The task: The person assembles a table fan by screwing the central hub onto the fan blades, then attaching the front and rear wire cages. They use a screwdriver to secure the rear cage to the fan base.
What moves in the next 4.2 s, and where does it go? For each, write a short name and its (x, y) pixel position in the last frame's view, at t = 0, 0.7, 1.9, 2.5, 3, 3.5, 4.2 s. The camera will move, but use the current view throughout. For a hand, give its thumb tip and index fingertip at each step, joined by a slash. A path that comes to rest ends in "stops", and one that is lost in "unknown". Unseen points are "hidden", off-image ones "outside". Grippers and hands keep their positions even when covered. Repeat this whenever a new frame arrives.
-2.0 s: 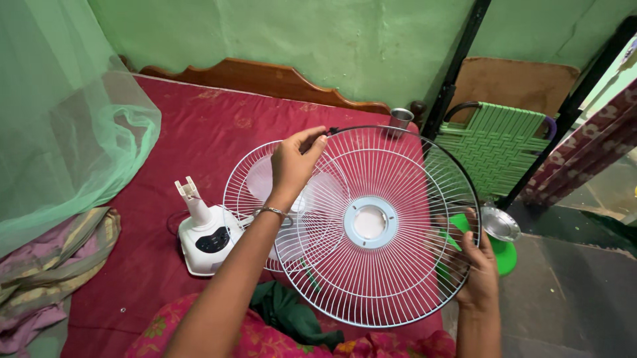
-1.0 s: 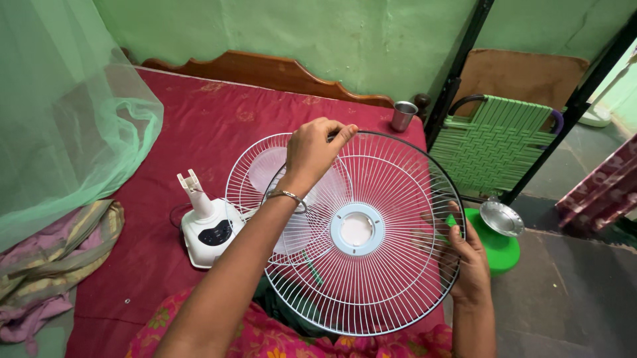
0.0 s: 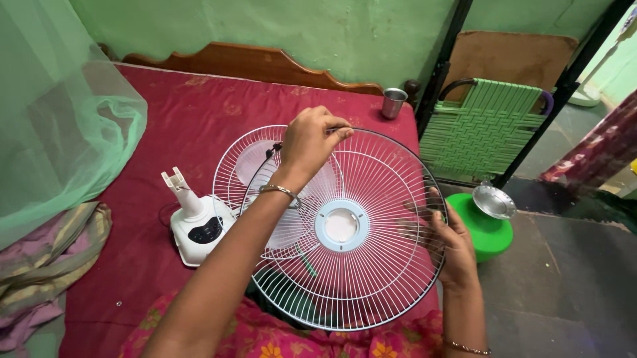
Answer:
white wire fan cage with black rim: (341, 226) (345, 228) (343, 246) (348, 231) (394, 179) (415, 160) (404, 158)
left hand: (352, 133)/(345, 128) (348, 140)/(341, 135) (386, 165)/(385, 162) (380, 181)/(387, 148) (352, 205)/(316, 164) (375, 244)/(369, 233) (364, 239)/(360, 230)
right hand: (437, 214)/(431, 193) (434, 209)/(433, 195) (428, 210)/(423, 199) (437, 209)/(434, 199) (482, 213)/(484, 202) (498, 219)/(493, 210) (479, 216)/(473, 206)

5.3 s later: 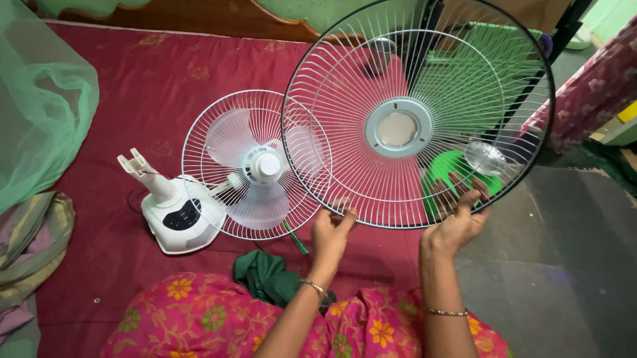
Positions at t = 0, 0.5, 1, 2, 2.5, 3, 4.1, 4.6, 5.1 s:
white wire fan cage with black rim: (403, 123) (399, 125) (401, 123) (406, 122) (401, 123) (395, 131) (388, 140) (384, 142) (382, 143)
left hand: (352, 211)/(347, 203) (346, 211)/(338, 209) (346, 209)/(338, 202) (345, 203)/(338, 195) (344, 204)/(338, 199) (296, 173)/(291, 166) (293, 171)/(286, 182) stops
right hand: (478, 189)/(477, 182) (482, 190)/(478, 181) (482, 190)/(478, 182) (483, 195)/(478, 186) (482, 194)/(478, 184) (479, 193)/(476, 185) (472, 192)/(470, 186) (468, 193)/(466, 186) (470, 192)/(464, 186)

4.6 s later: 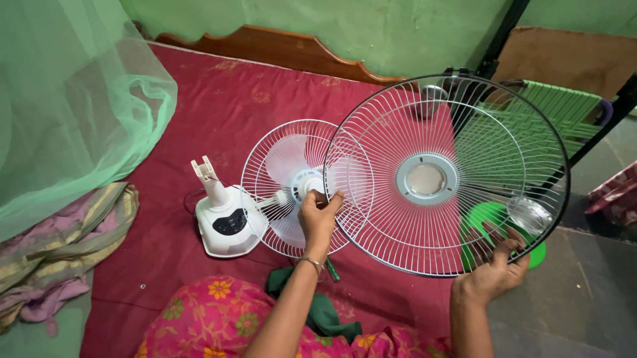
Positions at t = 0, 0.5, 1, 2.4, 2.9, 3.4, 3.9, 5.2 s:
white wire fan cage with black rim: (432, 178) (431, 179) (418, 185) (392, 203) (390, 207) (381, 218) (377, 227) (365, 262)
left hand: (341, 192)/(330, 205) (342, 194)/(329, 204) (324, 172)/(319, 166) (314, 164)/(306, 162) (312, 170)/(302, 169) (318, 157)/(313, 153) (316, 165)/(309, 160) (350, 180)/(348, 175)
right hand: (514, 239)/(511, 232) (516, 238)/(509, 231) (505, 231)/(502, 227) (487, 224)/(480, 221) (485, 223)/(479, 219) (474, 225)/(469, 220) (467, 227)/(461, 223) (445, 226)/(446, 230)

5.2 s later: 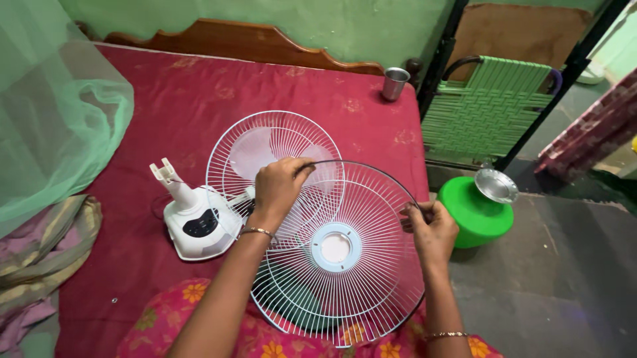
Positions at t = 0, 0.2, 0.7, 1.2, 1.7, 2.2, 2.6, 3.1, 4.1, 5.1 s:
white wire fan cage with black rim: (336, 249) (337, 247) (339, 243) (340, 240) (334, 233) (337, 234) (336, 228) (338, 216) (341, 202) (358, 220)
left hand: (313, 169)/(311, 163) (313, 167)/(312, 162) (316, 166)/(315, 159) (313, 166)/(312, 160) (296, 165)/(292, 158) (295, 169)/(293, 162) (288, 165)/(284, 158) (281, 163)/(275, 155) (265, 167)/(258, 166) (286, 175)/(277, 181)
right hand: (411, 204)/(412, 208) (409, 203)/(414, 210) (411, 202)/(420, 210) (410, 202)/(419, 206) (414, 207)/(420, 206) (413, 209)/(425, 211) (414, 208)/(421, 204) (419, 208)/(428, 209) (427, 206)/(431, 208) (446, 205)/(449, 205)

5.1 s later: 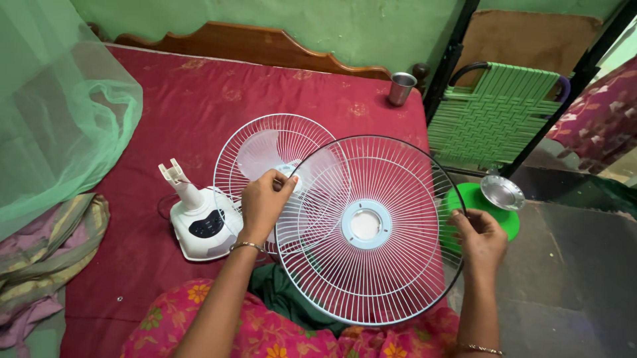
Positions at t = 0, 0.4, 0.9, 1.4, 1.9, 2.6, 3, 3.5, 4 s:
white wire fan cage with black rim: (367, 225) (362, 243) (357, 260) (356, 258) (364, 237) (380, 204) (370, 205) (370, 198) (375, 193)
left hand: (296, 178)/(286, 184) (299, 180)/(291, 181) (304, 190)/(292, 187) (299, 192)/(297, 191) (288, 208)/(294, 195) (321, 243)/(308, 215) (316, 254)/(296, 216) (309, 251)/(294, 217) (310, 249)/(297, 219)
right hand: (457, 212)/(459, 212) (448, 219)/(451, 219) (438, 223)/(438, 225) (437, 221)/(437, 224) (450, 218)/(451, 221) (470, 215)/(473, 217) (459, 213)/(462, 216) (464, 212)/(468, 215) (470, 210)/(477, 216)

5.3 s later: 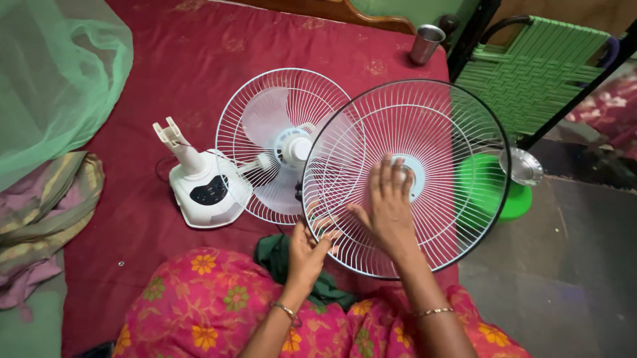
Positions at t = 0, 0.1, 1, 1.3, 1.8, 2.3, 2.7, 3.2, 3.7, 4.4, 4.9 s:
white wire fan cage with black rim: (402, 178) (396, 178) (361, 140) (355, 131) (370, 137) (406, 188) (410, 220) (407, 218) (401, 212) (404, 207) (414, 201)
left hand: (328, 235)/(319, 215) (325, 233)/(315, 209) (313, 205)/(291, 178) (319, 199)/(291, 175) (322, 176)/(302, 149) (399, 192)/(388, 132) (417, 201)/(410, 192) (404, 195)/(401, 191) (397, 187)/(395, 183) (358, 179)/(358, 171) (361, 185)/(358, 167)
right hand: (346, 203)/(379, 161) (338, 214)/(364, 169) (335, 247)/(342, 202) (360, 221)/(354, 210) (403, 210)/(411, 196) (458, 232)/(457, 209) (458, 245)/(456, 219) (464, 219)/(457, 208) (476, 205)/(471, 201) (493, 201)/(485, 200) (519, 196)/(511, 192)

